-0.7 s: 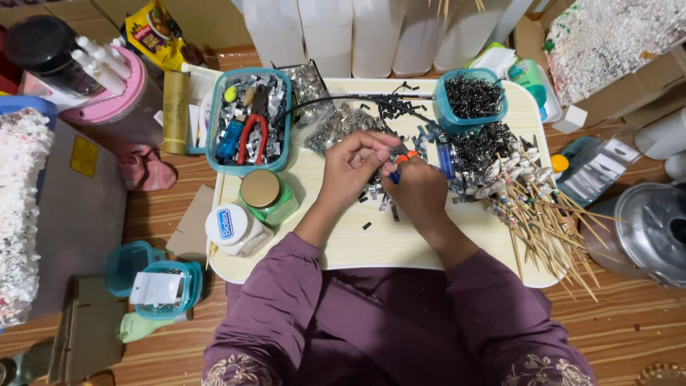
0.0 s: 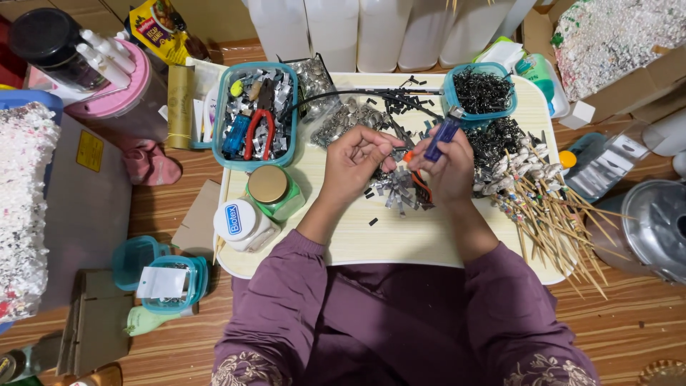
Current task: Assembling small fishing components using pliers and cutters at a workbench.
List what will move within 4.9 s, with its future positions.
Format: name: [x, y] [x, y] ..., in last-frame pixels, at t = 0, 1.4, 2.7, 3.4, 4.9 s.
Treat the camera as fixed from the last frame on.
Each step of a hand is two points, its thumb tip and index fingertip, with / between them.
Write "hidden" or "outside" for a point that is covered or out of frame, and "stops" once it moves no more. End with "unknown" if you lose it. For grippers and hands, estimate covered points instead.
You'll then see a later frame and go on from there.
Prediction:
dark blue lighter: [442, 137] [438, 154] [408, 172] stops
right hand: [439, 143]/[430, 132] [400, 156]/[405, 149] [417, 149]/[401, 183] stops

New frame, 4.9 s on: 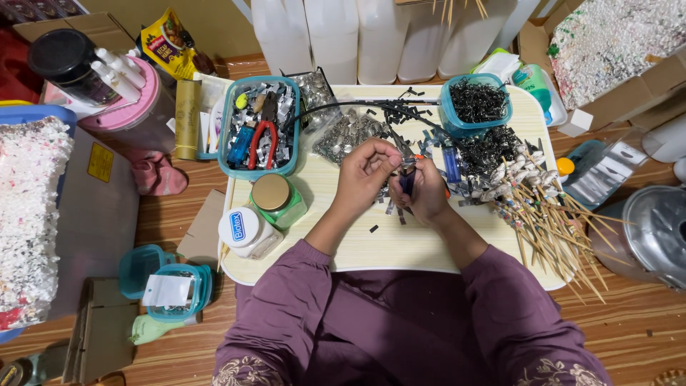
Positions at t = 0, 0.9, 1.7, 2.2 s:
right hand: [416, 159]/[398, 190] [416, 163]/[397, 175] [419, 156]/[400, 189] [417, 157]/[399, 189]

